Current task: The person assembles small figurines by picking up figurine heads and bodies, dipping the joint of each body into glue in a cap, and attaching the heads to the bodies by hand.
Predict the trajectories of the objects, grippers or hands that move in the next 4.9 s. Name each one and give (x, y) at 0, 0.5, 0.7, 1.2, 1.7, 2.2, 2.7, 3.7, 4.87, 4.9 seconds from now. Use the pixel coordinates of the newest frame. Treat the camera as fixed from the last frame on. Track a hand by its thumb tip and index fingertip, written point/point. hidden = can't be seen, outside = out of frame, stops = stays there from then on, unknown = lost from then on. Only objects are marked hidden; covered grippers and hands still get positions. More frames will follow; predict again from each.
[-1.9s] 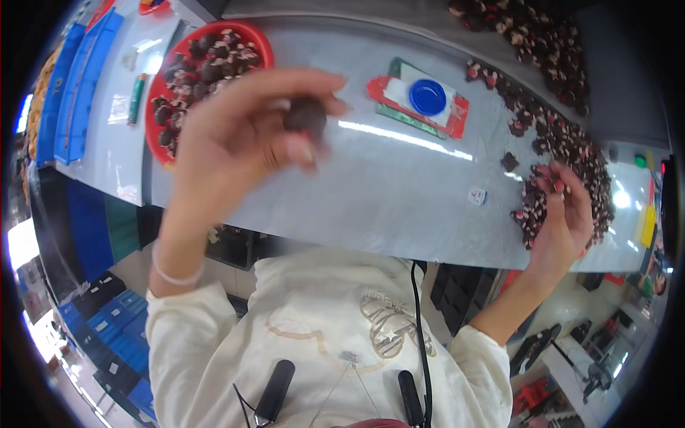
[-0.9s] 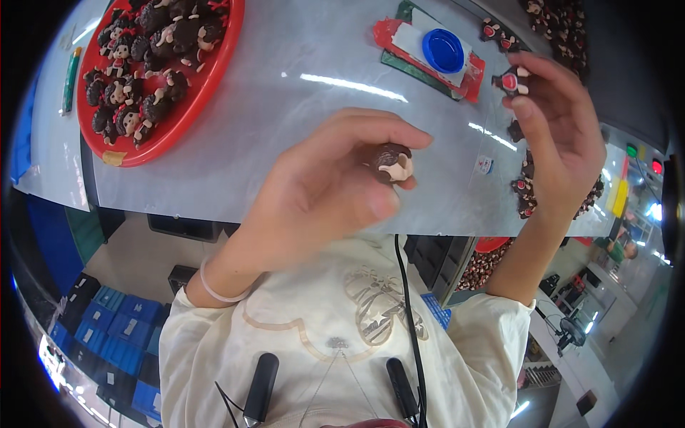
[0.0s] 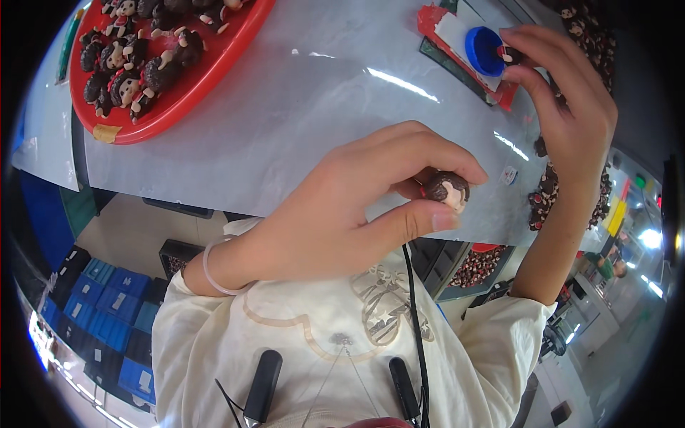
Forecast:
brown figurine head: (447, 192) (449, 192) (448, 192) (448, 192) (452, 195) (451, 191) (455, 191) (451, 176) (438, 177) (440, 176)
figurine body with red bib: (507, 53) (497, 57) (497, 49) (512, 59) (520, 66) (511, 59) (531, 60) (511, 184) (473, 184) (475, 184)
left hand: (449, 226)/(466, 177) (448, 223)/(466, 178) (448, 225)/(467, 181) (447, 223)/(466, 181) (446, 223)/(472, 185) (443, 222)/(470, 177) (449, 222)/(474, 171) (468, 209)/(455, 131) (454, 215)/(447, 135) (455, 213)/(448, 134)
right hand: (517, 67)/(513, 39) (506, 66)/(505, 40) (506, 59)/(506, 35) (521, 71)/(520, 46) (531, 75)/(529, 51) (525, 70)/(524, 46) (540, 73)/(546, 45) (523, 224)/(538, 145) (457, 197)/(493, 174) (456, 199)/(493, 171)

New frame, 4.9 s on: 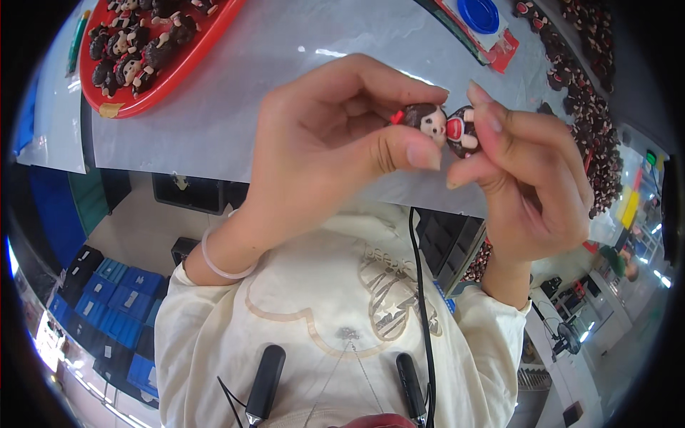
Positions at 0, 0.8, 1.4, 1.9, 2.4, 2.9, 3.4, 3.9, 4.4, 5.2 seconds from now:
brown figurine head: (423, 124) (433, 128) (435, 104) (442, 116) (329, 70) hidden hidden hidden hidden hidden
figurine body with red bib: (462, 132) (463, 124) (448, 138) (427, 158) (318, 124) hidden hidden hidden hidden hidden
figurine body with red bib: hidden hidden hidden hidden hidden hidden hidden hidden (559, 145) (519, 90)
left hand: (440, 158)/(431, 86) (440, 158)/(435, 101) (447, 182)/(434, 60) (444, 212)/(436, 68) (352, 178)/(294, 14) outside outside unknown
right hand: (445, 151)/(480, 115) (424, 142)/(486, 89) (459, 150)/(485, 132) (563, 130)/(579, 106) (559, 131)/(570, 118) (558, 129)/(566, 120) (556, 130)/(565, 122) (558, 132)/(567, 121) (549, 143)/(570, 133) (507, 98)/(519, 74)

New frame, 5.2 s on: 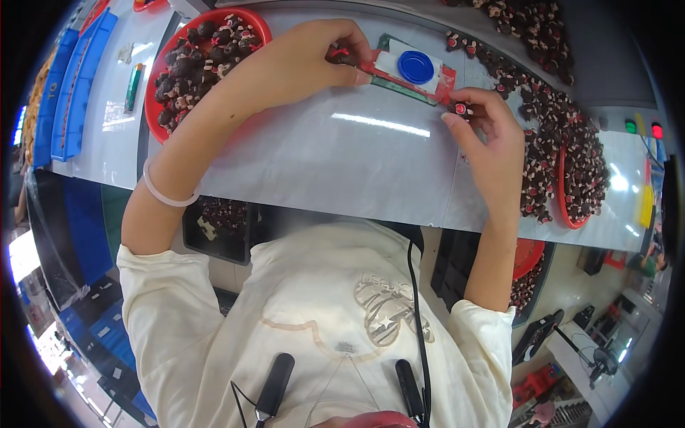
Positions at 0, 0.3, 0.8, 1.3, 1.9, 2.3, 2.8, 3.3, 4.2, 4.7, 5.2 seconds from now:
brown figurine head with red bow: (340, 52) (337, 58) (376, 180) (386, 177) hidden hidden hidden hidden hidden hidden hidden
figurine body with red bib: (461, 109) (465, 113) (471, 103) (429, 66) (425, 60) (427, 67) (430, 66) (433, 65) (431, 68) (424, 69) (419, 57)
left hand: (361, 79)/(363, 60) (358, 80)/(359, 64) (384, 210)/(390, 164) (388, 202)/(402, 166) (398, 179)/(410, 149) (395, 141)/(407, 112) (390, 142)/(394, 116) (406, 144)/(408, 119) (403, 139)/(403, 114) stops
right hand: (453, 119)/(458, 96) (463, 125)/(464, 98) (474, 115)/(474, 88) (436, 72)/(426, 53) (434, 68)/(424, 50) (442, 70)/(424, 54) unknown

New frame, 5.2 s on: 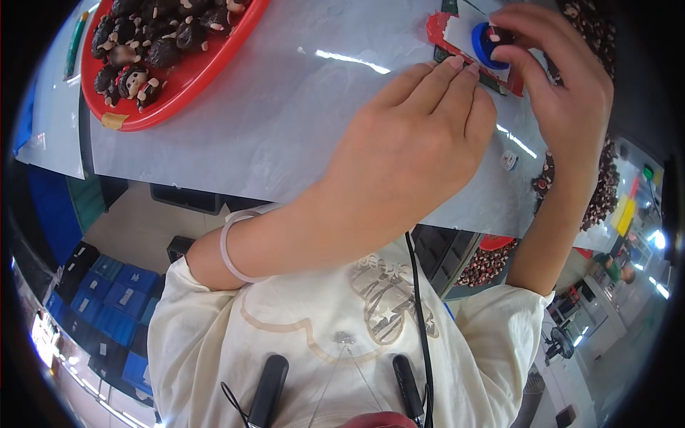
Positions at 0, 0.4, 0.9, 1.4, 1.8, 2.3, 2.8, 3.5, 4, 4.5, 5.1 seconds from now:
brown figurine head with red bow: hidden hidden hidden hidden (449, 155) (442, 158) (446, 160) (450, 147) (446, 155) (436, 162) (439, 152)
figurine body with red bib: (500, 35) (499, 37) (513, 49) (525, 52) (535, 55) (533, 57) (532, 59) (546, 140) (490, 166) (469, 176) (468, 168)
left hand: (450, 127)/(461, 97) (451, 126)/(463, 97) (450, 127)/(462, 101) (464, 177)/(494, 140) (454, 190)/(467, 138) (449, 191)/(462, 137) (453, 196)/(463, 133) (456, 170)/(455, 109) (456, 186)/(451, 113) (445, 206)/(446, 127) (452, 185)/(447, 115)
right hand: (511, 47)/(507, 22) (511, 49)/(507, 21) (524, 62)/(521, 33) (530, 68)/(539, 38) (542, 70)/(555, 45) (539, 72)/(550, 45) (538, 75)/(549, 45) (568, 172)/(554, 97) (468, 206)/(517, 144) (457, 178)/(495, 176) (454, 186)/(492, 158)

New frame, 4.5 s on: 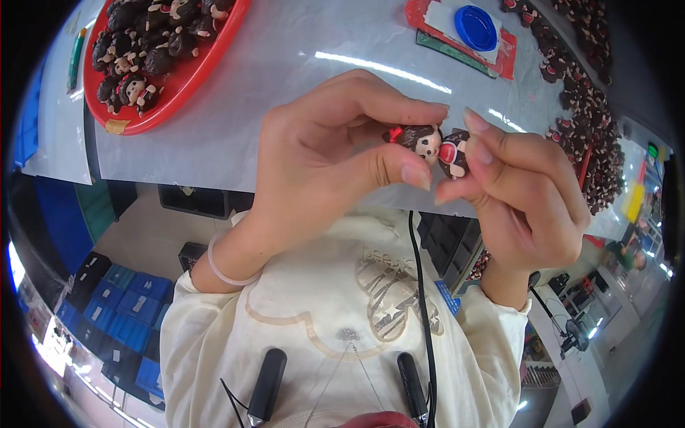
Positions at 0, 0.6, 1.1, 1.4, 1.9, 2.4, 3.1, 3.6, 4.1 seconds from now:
brown figurine head with red bow: (418, 142) (421, 132) (430, 129) (417, 124) (434, 144) (438, 161) (440, 165) (375, 114) (381, 108)
figurine body with red bib: (454, 154) (454, 146) (460, 146) (436, 153) (415, 181) (406, 194) (406, 187) (352, 171) (350, 150)
left hand: (429, 186)/(427, 108) (435, 163)/(428, 96) (442, 145)/(429, 100) (432, 193)/(434, 92) (426, 221)/(423, 77) (420, 251)/(431, 119) (414, 254)/(434, 117) (372, 235)/(356, 17) (390, 203)/(368, 21)
right hand: (442, 158)/(481, 151) (440, 166)/(478, 134) (455, 155)/(485, 125) (446, 159)/(465, 148) (452, 174)/(458, 164) (445, 168)/(466, 136) (435, 174)/(469, 145) (435, 162)/(445, 142) (425, 158)/(429, 140)

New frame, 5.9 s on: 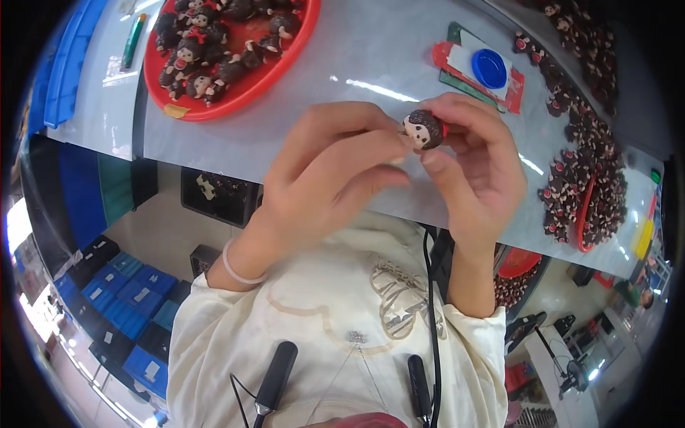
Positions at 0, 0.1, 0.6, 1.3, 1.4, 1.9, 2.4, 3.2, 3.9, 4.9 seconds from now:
brown figurine head with red bow: (423, 129) (435, 138) (435, 137) (428, 136) (421, 124) (430, 129) (435, 127) (423, 130) (441, 125) (464, 136)
figurine body with red bib: hidden (415, 165) (410, 153) (409, 155) (405, 147) (415, 157) (421, 155) (410, 157) (433, 158) (452, 163)
complete monkey figurine with red bow: (186, 55) (186, 55) (186, 55) (186, 55) (186, 55) (186, 55) (199, 51) (378, 135) hidden (405, 147)
left hand: (402, 176)/(395, 138) (410, 188)/(409, 148) (401, 173)/(399, 116) (402, 172)/(408, 105) (402, 165)/(402, 92) (399, 170)/(404, 102) (208, 51)/(211, 27) (367, 89)/(374, 74) (444, 148)/(412, 127) (411, 195)/(398, 90)
right hand: (423, 157)/(446, 105) (434, 158)/(451, 113) (434, 163)/(463, 118) (428, 159)/(444, 114) (415, 165)/(432, 111) (416, 157)/(444, 109) (416, 155)/(456, 107) (403, 165)/(439, 110) (418, 143)/(447, 107) (423, 171)/(489, 112)

